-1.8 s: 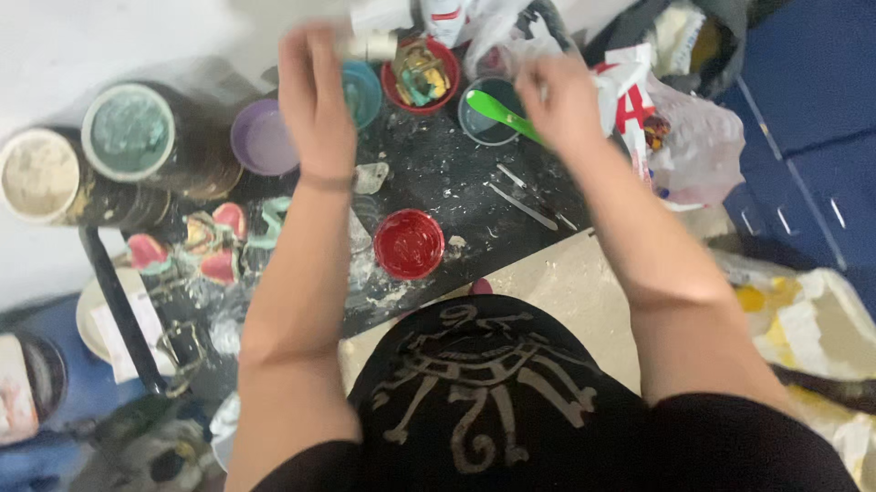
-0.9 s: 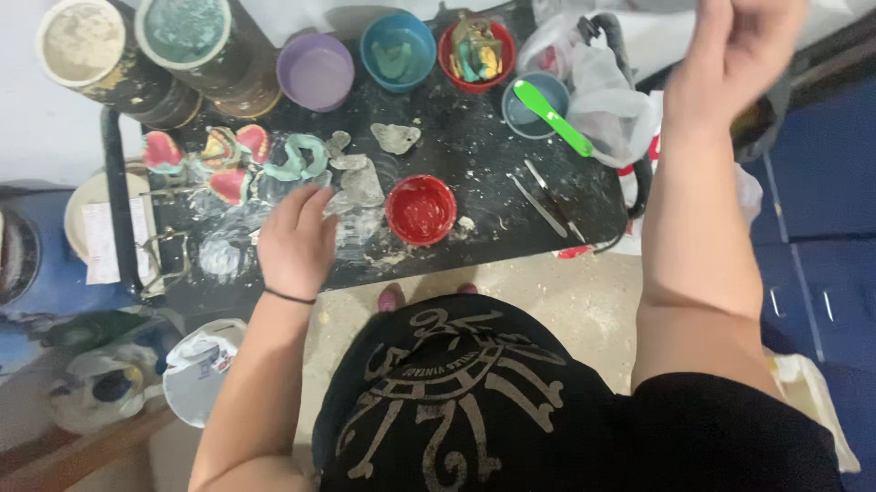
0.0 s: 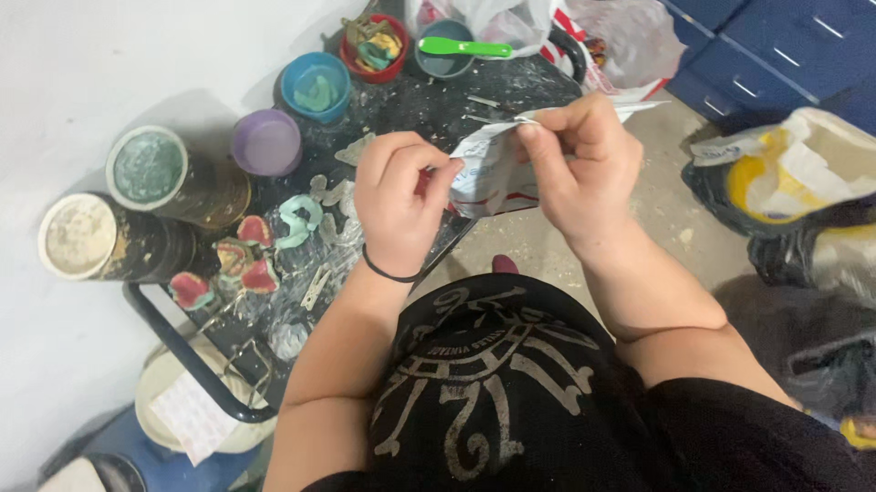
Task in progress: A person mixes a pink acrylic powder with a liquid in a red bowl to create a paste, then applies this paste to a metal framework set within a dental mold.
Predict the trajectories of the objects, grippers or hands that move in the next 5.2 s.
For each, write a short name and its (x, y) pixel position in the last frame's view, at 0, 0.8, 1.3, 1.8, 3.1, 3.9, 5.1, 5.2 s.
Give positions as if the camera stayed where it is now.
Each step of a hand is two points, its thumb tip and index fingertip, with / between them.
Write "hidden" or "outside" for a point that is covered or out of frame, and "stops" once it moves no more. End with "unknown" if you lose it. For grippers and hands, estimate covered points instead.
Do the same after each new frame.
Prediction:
white and red powder bag: (504, 167) (505, 169) (512, 164) (525, 170) (504, 97) (483, 133) (491, 147) (487, 146)
left hand: (457, 150)/(445, 159) (475, 192)/(454, 178) (505, 191)/(463, 149) (515, 192)/(494, 135) (423, 67)/(390, 96) (442, 210)/(391, 166) stops
right hand: (531, 122)/(543, 122) (524, 129)/(537, 127) (540, 115)/(554, 112) (549, 106)/(562, 112) (546, 136)/(522, 103) (529, 145)/(541, 109) (523, 164)/(544, 123) (526, 164)/(548, 125)

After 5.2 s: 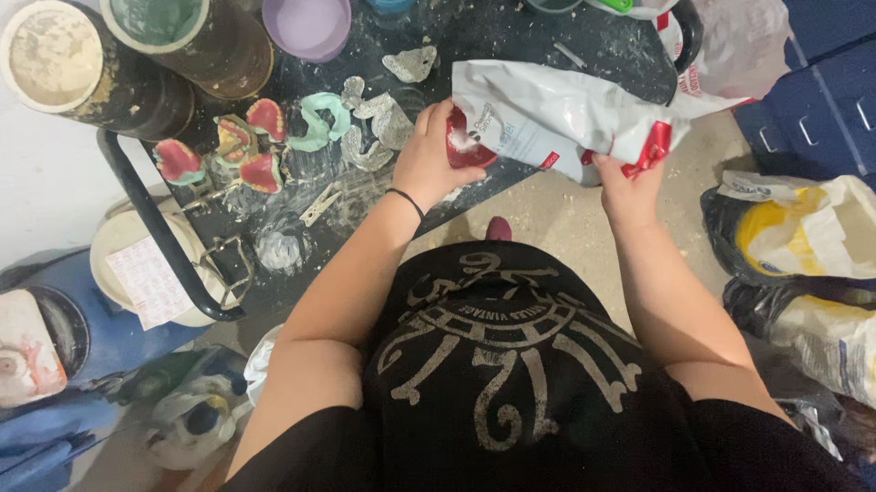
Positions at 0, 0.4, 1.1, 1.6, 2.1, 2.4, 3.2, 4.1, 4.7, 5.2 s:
white and red powder bag: (561, 119) (564, 124) (562, 124) (557, 115) (578, 100) (569, 104) (558, 115) (579, 106) (562, 116) (560, 116)
left hand: (485, 180)/(451, 108) (485, 181)/(452, 108) (485, 181)/(453, 107) (485, 182)/(451, 107) (486, 172)/(452, 102) (487, 174)/(456, 100) (486, 172)/(451, 102) (483, 157)/(444, 100) (485, 177)/(456, 105) (485, 179)/(455, 105)
right hand: (593, 155)/(638, 123) (596, 157)/(642, 125) (601, 155)/(643, 125) (600, 155)/(643, 126) (625, 141)/(637, 123) (623, 146)/(632, 122) (616, 155)/(632, 134) (632, 141)/(643, 127) (619, 152)/(639, 137) (617, 150)/(628, 139)

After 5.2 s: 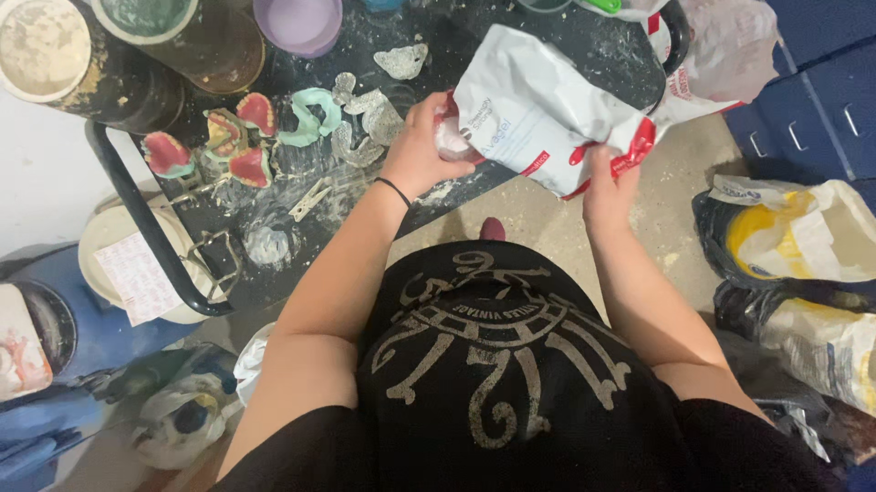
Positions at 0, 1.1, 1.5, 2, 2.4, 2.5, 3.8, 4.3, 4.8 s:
right hand: (603, 144)/(614, 133) (613, 139)/(626, 127) (617, 133)/(612, 125) (600, 140)/(617, 123) (606, 137)/(614, 123) (608, 136)/(609, 125) (762, 10)/outside (728, 89)/(712, 79) (495, 102)/(482, 84)

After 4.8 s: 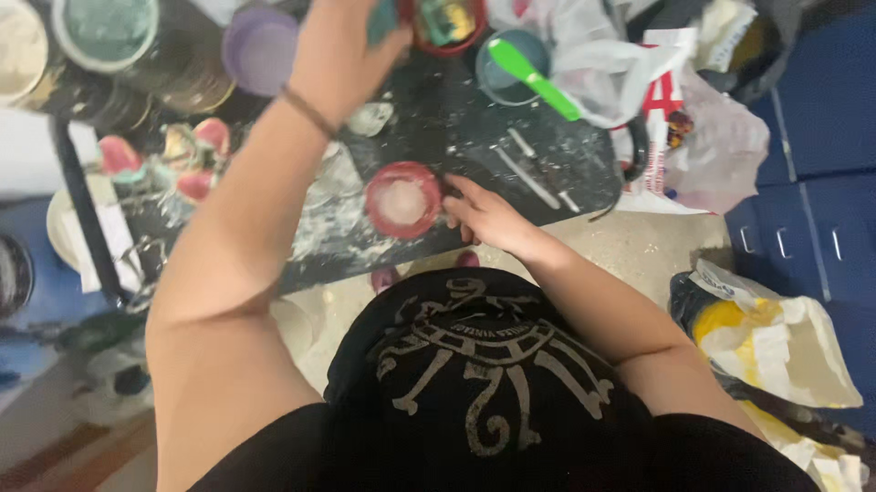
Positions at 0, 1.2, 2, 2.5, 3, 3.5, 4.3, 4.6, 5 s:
red mixing bowl: (404, 200) (288, 223) (414, 204) (432, 207) (429, 206) (423, 210) (407, 223) (409, 211) (411, 202)
purple bowl: (260, 51) (279, 89) (422, 207) (435, 215) (423, 216) (452, 191) (459, 149) stops
green spatula: (534, 79) (534, 79) (534, 79) (534, 79) (534, 79) (534, 79) (530, 89) (530, 85) (392, 208)
left hand: (411, 31)/outside (197, 253)/(227, 226) (343, 224)/(370, 199) (370, 223)/(392, 204) (367, 220)/(390, 201) (361, 216)/(386, 197) (370, 253)/(396, 223) (344, 214)/(385, 192) (334, 199)/(382, 186)
right hand: (446, 201)/(446, 175) (298, 131)/(303, 120) (442, 253)/(470, 243) (459, 256)/(487, 252) (454, 255)/(481, 250) (480, 234)/(502, 224) (542, 101)/(558, 94) (540, 100)/(548, 98) (439, 210)/(428, 223)

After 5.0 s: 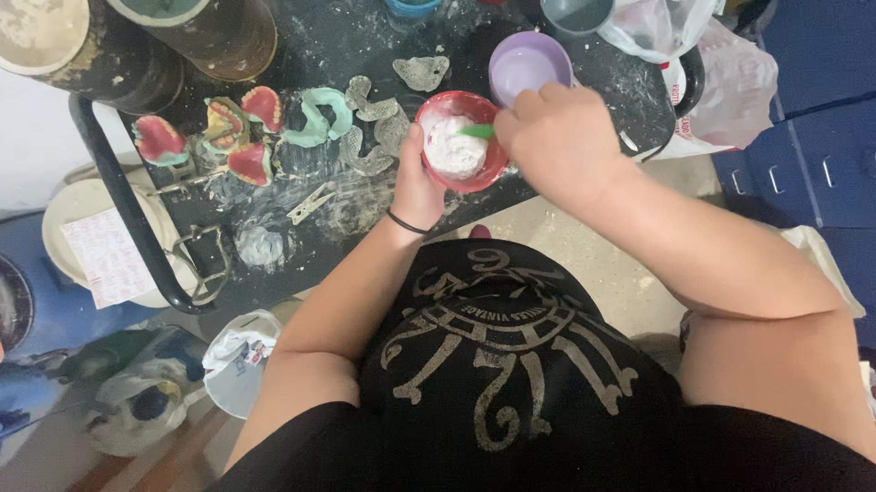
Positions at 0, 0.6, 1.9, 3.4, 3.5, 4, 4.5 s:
red mixing bowl: (460, 141) (453, 149) (450, 152) (457, 155) (465, 161) (465, 153) (464, 140)
green spatula: (482, 131) (460, 134) (467, 143) (458, 170) (464, 142) (491, 131) (495, 117)
left hand: (416, 125)/(461, 111) (412, 121)/(459, 111) (412, 111)/(449, 113) (424, 116)/(468, 126) (432, 118)/(472, 129) (441, 121)/(471, 115) (446, 118)/(461, 97)
right hand: (536, 128)/(529, 142) (506, 126)/(500, 134) (494, 130)/(500, 144) (485, 155)/(493, 171) (501, 132)/(503, 144) (499, 139)/(531, 115) (498, 126)/(533, 123)

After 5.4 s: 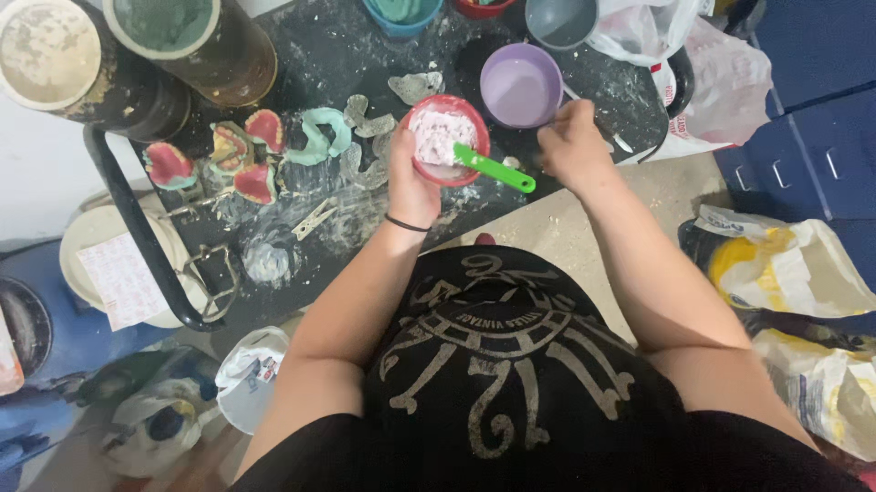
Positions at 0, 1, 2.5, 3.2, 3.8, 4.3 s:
red mixing bowl: (446, 139) (452, 150) (455, 155) (450, 157) (458, 159) (452, 144)
purple bowl: (521, 85) (523, 107) (539, 96) (525, 79) stops
green spatula: (494, 168) (491, 191) (488, 198) (490, 193) (482, 135) (483, 125)
left hand: (410, 124)/(426, 107) (413, 126)/(453, 116) (413, 131)/(453, 123) (414, 133)/(445, 122) (435, 141)/(450, 118) (433, 130)/(437, 104)
right hand: (541, 134)/(557, 119) (529, 161)/(559, 146) (553, 142)/(577, 135) (515, 138)/(538, 114) (491, 134)/(515, 134) (486, 130)/(527, 136)

